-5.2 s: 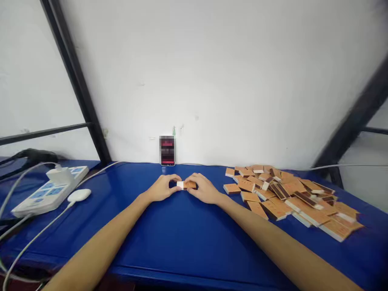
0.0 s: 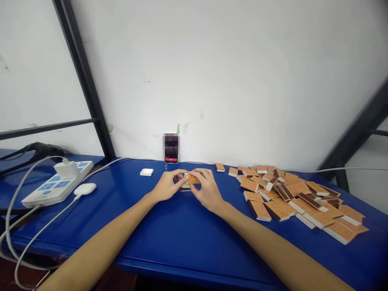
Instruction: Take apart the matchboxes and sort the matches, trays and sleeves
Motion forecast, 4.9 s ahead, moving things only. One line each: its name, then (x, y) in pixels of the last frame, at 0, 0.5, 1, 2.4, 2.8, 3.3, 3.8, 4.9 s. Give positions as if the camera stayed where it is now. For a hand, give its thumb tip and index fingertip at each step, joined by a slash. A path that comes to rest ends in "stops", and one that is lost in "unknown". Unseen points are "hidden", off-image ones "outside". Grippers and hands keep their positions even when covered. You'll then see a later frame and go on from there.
brown matchbox sleeve: (193, 178) (193, 177) (188, 176) (169, 170) (169, 170) (167, 164) (167, 165) (149, 157)
white matchbox tray: (186, 176) (186, 175) (195, 175) (177, 171) (196, 170) (209, 167) (199, 169) (169, 172)
left hand: (188, 178)/(190, 174) (189, 176)/(189, 173) (185, 184)/(189, 168) (167, 171)/(170, 169) (167, 170)/(170, 168) (164, 166)/(168, 163) (165, 167)/(168, 165) (148, 159)/(150, 157)
right hand: (192, 182)/(187, 173) (192, 182)/(190, 164) (188, 182)/(193, 173) (177, 173)/(176, 170) (201, 173)/(200, 170) (214, 169)/(215, 170) (203, 172)/(203, 169) (173, 175)/(173, 172)

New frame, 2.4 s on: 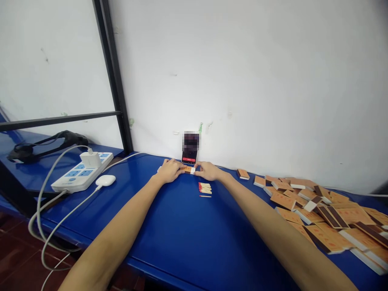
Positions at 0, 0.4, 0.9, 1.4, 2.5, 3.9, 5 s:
brown matchbox sleeve: (187, 169) (187, 169) (186, 163) (186, 164) (168, 153) (188, 151) (239, 173)
white matchbox tray: (193, 171) (214, 172) (230, 170) (218, 172) (185, 171) hidden hidden
left hand: (184, 170)/(187, 168) (184, 169)/(187, 167) (182, 164)/(185, 162) (183, 165)/(186, 163) (166, 155)/(167, 153) (186, 157)/(185, 149) (185, 173)/(188, 162)
right hand: (194, 173)/(193, 169) (221, 176)/(219, 173) (236, 174)/(237, 175) (223, 176)/(223, 172) (191, 175)/(190, 172) (194, 145)/(187, 146) (264, 193)/(251, 188)

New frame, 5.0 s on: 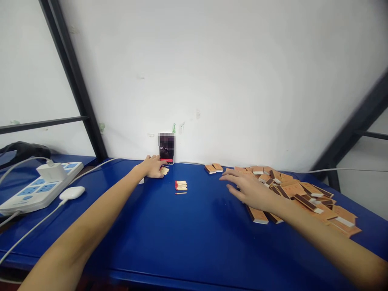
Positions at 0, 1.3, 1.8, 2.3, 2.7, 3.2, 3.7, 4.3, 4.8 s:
brown matchbox sleeve: (257, 214) (241, 217) (211, 189) (192, 172) (189, 170) (180, 173) (182, 173) stops
left hand: (163, 175)/(167, 164) (171, 170)/(169, 168) (172, 168)/(167, 170) (171, 165)/(169, 166) (172, 175)/(178, 172) (176, 176)/(177, 168) (176, 177)/(178, 167) (178, 174)/(179, 171) (178, 174)/(178, 174)
right hand: (229, 184)/(220, 181) (243, 227)/(228, 216) (207, 198)/(197, 194) (192, 177)/(187, 165) (193, 176)/(185, 167) (190, 180)/(179, 168) (191, 178)/(181, 167) (188, 176)/(182, 172) (187, 176)/(182, 173)

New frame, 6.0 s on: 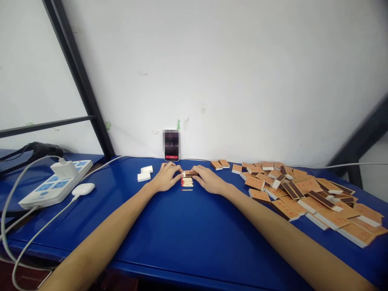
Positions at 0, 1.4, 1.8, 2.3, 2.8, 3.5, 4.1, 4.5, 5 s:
brown matchbox sleeve: (191, 173) (198, 174) (198, 174) (197, 169) (188, 164) (188, 162) (217, 160) stops
white matchbox tray: (184, 174) (186, 170) (186, 168) (169, 157) (156, 156) (144, 164) stops
left hand: (183, 174)/(183, 174) (182, 172)/(186, 168) (180, 170)/(185, 166) (165, 160)/(168, 156) (152, 157)/(154, 156) (142, 159)/(142, 162) (173, 173)/(175, 165) (186, 189)/(192, 172) (185, 186)/(190, 169)
right hand: (195, 176)/(191, 177) (204, 177)/(200, 176) (204, 177)/(199, 176) (201, 170)/(199, 171) (191, 161)/(187, 161) (193, 160)/(188, 159) (221, 160)/(220, 158) (243, 176)/(238, 173) (244, 183)/(236, 177)

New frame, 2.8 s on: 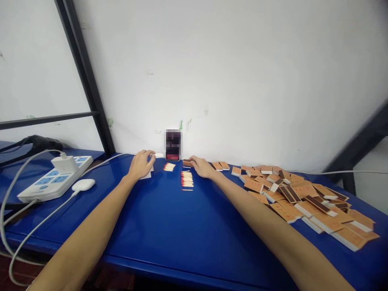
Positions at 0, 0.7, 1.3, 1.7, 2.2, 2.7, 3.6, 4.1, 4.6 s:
brown matchbox sleeve: (189, 164) (190, 163) (218, 162) stops
white matchbox tray: (158, 155) (145, 163) stops
brown matchbox sleeve: hidden hidden hidden hidden (244, 186) (205, 179) stops
left hand: (154, 156)/(155, 155) (143, 157)/(143, 161) (174, 173)/(177, 165) (186, 190)/(193, 172) (185, 186)/(191, 170) (186, 185)/(190, 170) (186, 181)/(191, 170) (187, 187)/(194, 171) (186, 188)/(194, 171)
right hand: (192, 161)/(188, 162) (194, 160)/(190, 160) (222, 162)/(220, 160) (243, 178)/(238, 175) (244, 186)/(235, 179) (207, 181)/(201, 171) (206, 182)/(204, 167) (206, 183)/(202, 173) (205, 184)/(202, 173)

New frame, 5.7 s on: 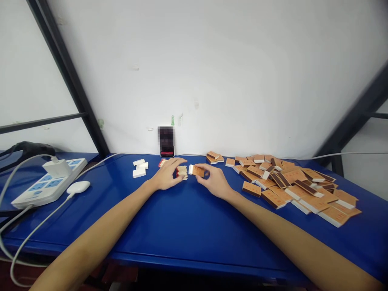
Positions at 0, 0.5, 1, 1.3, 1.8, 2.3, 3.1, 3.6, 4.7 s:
brown matchbox sleeve: (199, 171) (188, 161) (185, 156) (183, 158) (183, 161) (185, 163) (191, 164) (192, 161) (201, 158)
white matchbox tray: (191, 170) (185, 154) (180, 157) (179, 158) (179, 161) (179, 163) (181, 164) (181, 161) (141, 159)
left hand: (183, 176)/(189, 162) (171, 159)/(175, 157) (174, 154)/(178, 151) (180, 159)/(183, 156) (178, 161)/(182, 159) (177, 162)/(181, 160) (175, 163)/(180, 162) (176, 161)/(181, 157) (144, 161)/(141, 157)
right hand: (198, 175)/(193, 166) (190, 156)/(185, 160) (186, 156)/(183, 158) (183, 159)/(179, 159) (183, 163)/(179, 162) (185, 162)/(181, 162) (191, 163)/(188, 163) (192, 161)/(189, 161) (218, 179)/(214, 173)

